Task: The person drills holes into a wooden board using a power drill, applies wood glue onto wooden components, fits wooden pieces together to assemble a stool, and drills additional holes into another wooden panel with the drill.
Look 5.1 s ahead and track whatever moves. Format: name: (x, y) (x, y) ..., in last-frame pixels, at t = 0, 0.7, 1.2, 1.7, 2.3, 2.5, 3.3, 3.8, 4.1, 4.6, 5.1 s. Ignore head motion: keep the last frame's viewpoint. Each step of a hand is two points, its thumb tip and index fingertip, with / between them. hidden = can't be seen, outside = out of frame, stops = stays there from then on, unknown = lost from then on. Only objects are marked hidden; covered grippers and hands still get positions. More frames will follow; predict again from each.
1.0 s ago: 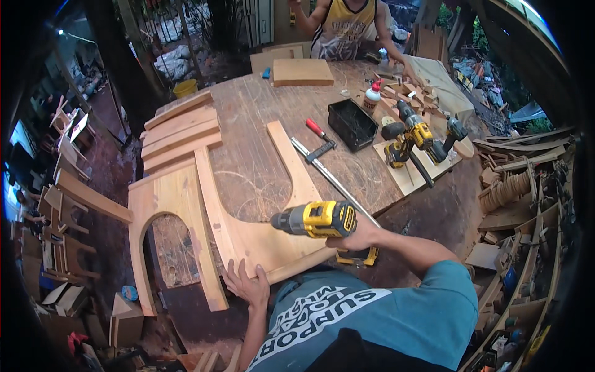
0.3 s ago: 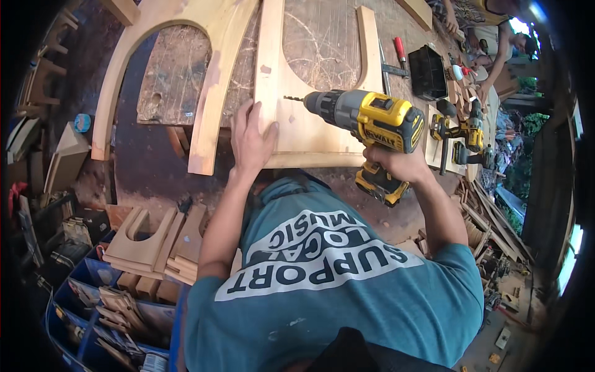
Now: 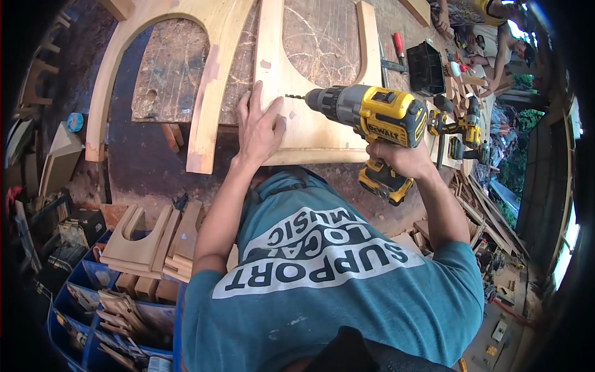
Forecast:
yellow DeWalt cordless drill with drill bit: (383, 124) (383, 110) (400, 98) (403, 92) (387, 87) (398, 78) (384, 90) (383, 84) (382, 83) (370, 66) (367, 66)
left hand: (279, 118)/(280, 96) (291, 118)/(277, 86) (421, 98)/(381, 43) (418, 89)/(377, 39) (406, 82)/(367, 38) (363, 110)/(337, 63) (290, 114)/(279, 88) (290, 114)/(283, 89) (291, 114)/(283, 88) (279, 123)/(252, 93) (279, 133)/(255, 102)
right hand: (373, 148)/(367, 129) (374, 137)/(365, 116) (392, 134)/(377, 98) (399, 115)/(377, 91) (385, 97)/(360, 83) (398, 112)/(383, 84) (384, 119)/(373, 99) (383, 116)/(371, 93) (382, 116)/(370, 96) (376, 97)/(361, 83) (374, 96)/(364, 84)

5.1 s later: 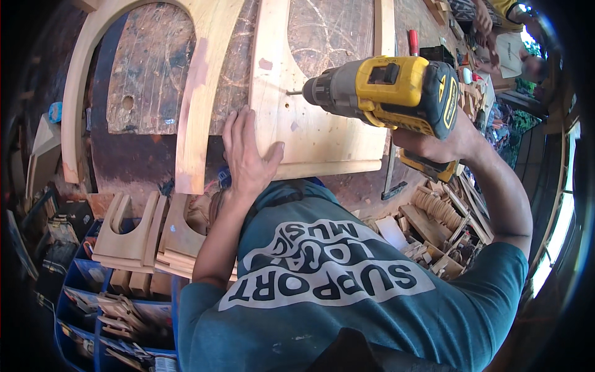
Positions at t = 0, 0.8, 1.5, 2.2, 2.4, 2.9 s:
yellow DeWalt cordless drill with drill bit: (400, 100) (393, 95) (467, 38) (437, 9) (435, 6) (478, 66)
wooden stool side panel with U-shaped cutout: (327, 130) (327, 130) (327, 130) (345, 122) (340, 122) (377, 136)
left hand: (277, 143)/(251, 109) (277, 142)/(250, 107) (256, 167)/(219, 154) (276, 164)/(263, 155) (281, 163)/(270, 154) (325, 207)/(302, 184)
right hand: (397, 132)/(388, 112) (395, 125)/(382, 104) (446, 21)/(451, 18) outside (413, 9)/(419, 12) (389, 110)/(373, 75)

